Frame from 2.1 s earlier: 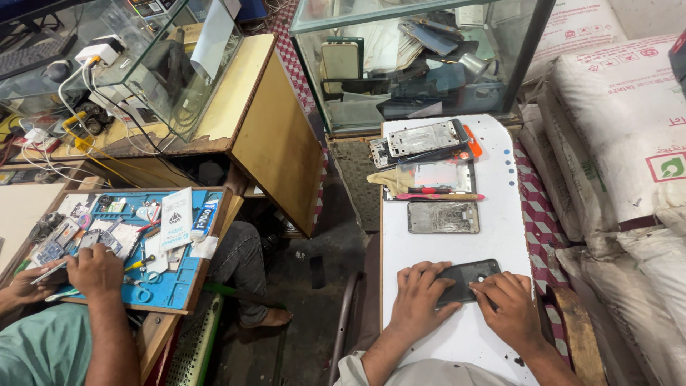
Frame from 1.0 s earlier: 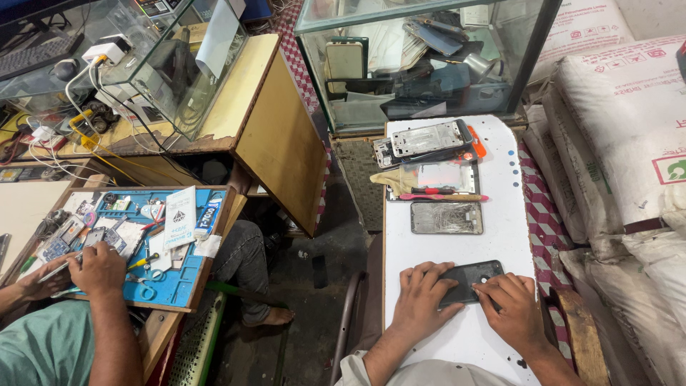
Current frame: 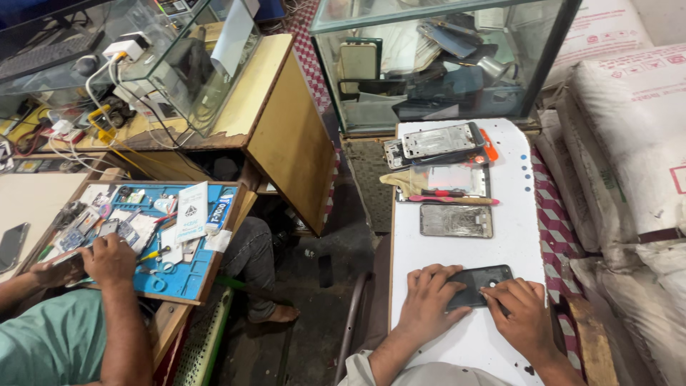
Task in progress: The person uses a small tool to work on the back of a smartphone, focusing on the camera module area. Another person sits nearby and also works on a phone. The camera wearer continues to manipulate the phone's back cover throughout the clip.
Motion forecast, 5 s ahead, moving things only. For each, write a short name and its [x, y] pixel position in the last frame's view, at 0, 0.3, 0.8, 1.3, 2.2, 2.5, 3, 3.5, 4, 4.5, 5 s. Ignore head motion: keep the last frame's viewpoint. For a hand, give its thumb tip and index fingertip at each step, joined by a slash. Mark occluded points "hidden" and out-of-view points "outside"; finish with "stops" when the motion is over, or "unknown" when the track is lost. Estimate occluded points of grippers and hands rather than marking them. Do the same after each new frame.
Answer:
right hand: [485, 299]/[483, 291] [485, 298]/[483, 289] [486, 298]/[483, 289] [486, 298]/[483, 288] [482, 297]/[479, 287] [493, 297]/[480, 283] [494, 296]/[480, 278] [491, 293]/[483, 282] stops

